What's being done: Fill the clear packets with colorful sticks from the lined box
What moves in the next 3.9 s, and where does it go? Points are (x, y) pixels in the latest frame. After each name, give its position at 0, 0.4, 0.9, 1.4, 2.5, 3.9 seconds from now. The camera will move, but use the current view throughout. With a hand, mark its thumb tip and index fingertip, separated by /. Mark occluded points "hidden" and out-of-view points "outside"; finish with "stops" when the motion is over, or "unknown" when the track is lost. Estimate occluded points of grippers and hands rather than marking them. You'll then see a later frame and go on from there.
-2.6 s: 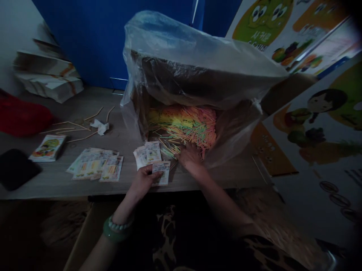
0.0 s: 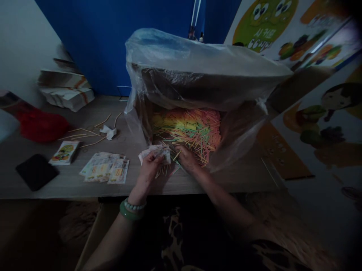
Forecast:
clear printed packet: (163, 154) (172, 160) (168, 158) (169, 162) (170, 160) (168, 158)
small bunch of colorful sticks: (177, 155) (170, 148) hidden hidden (176, 146) (173, 150)
left hand: (166, 156)/(166, 152) (176, 160)/(176, 161) (170, 158)/(170, 155) (170, 159)/(170, 158) (176, 163)/(172, 167) (173, 164)/(167, 169)
right hand: (179, 154)/(172, 151) (176, 153)/(171, 145) (174, 158)/(168, 152) (177, 158)/(174, 157) (175, 143)/(175, 144) (174, 142)/(175, 145)

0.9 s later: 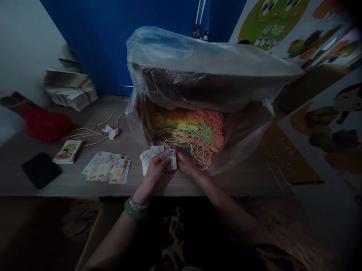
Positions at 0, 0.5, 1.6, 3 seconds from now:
left hand: (171, 160)/(171, 156) (171, 161)/(171, 160) (177, 165)/(173, 169) (173, 166)/(167, 171)
right hand: (175, 160)/(169, 154) (178, 160)/(175, 159) (176, 145)/(176, 147) (175, 144)/(176, 147)

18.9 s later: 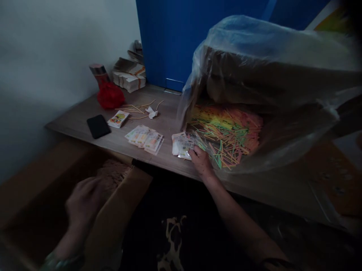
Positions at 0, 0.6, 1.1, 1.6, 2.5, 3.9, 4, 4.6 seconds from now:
stack of clear printed packets: (182, 145) (182, 145) (182, 145) (174, 144) (171, 145) (170, 144) (170, 144) (173, 145)
left hand: (115, 179)/(114, 176) (189, 158)/(189, 161) (182, 151)/(184, 151) (178, 140)/(175, 142) (170, 145)/(171, 145) (175, 153)/(184, 151) (175, 153)/(184, 151) (181, 155)/(186, 153)
right hand: (190, 150)/(191, 155) (206, 161)/(202, 164) (209, 161)/(204, 162) (184, 147)/(181, 146) (183, 143)/(179, 137) unknown

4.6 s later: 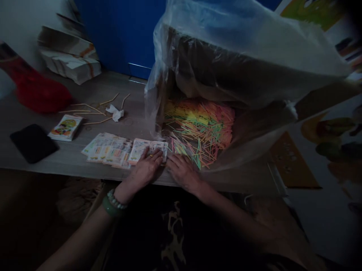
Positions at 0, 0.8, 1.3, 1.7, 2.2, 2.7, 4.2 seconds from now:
handful of colorful sticks: hidden hidden (186, 151) (186, 151) (178, 150) (174, 156) (174, 188)
translucent plastic box liner: (232, 59) (228, 65) (222, 67) (223, 67) (231, 68) stops
left hand: (158, 165)/(163, 160) (164, 155)/(170, 152) (159, 133)/(165, 134) (170, 115)/(171, 114) (170, 119)/(172, 119) (140, 169)/(142, 170) (147, 205)/(147, 208)
right hand: (171, 167)/(167, 162) (200, 160)/(198, 156) (213, 152)/(211, 149) (225, 128)/(220, 122) (177, 155)/(184, 143) (178, 161)/(170, 159) (174, 185)/(174, 183)

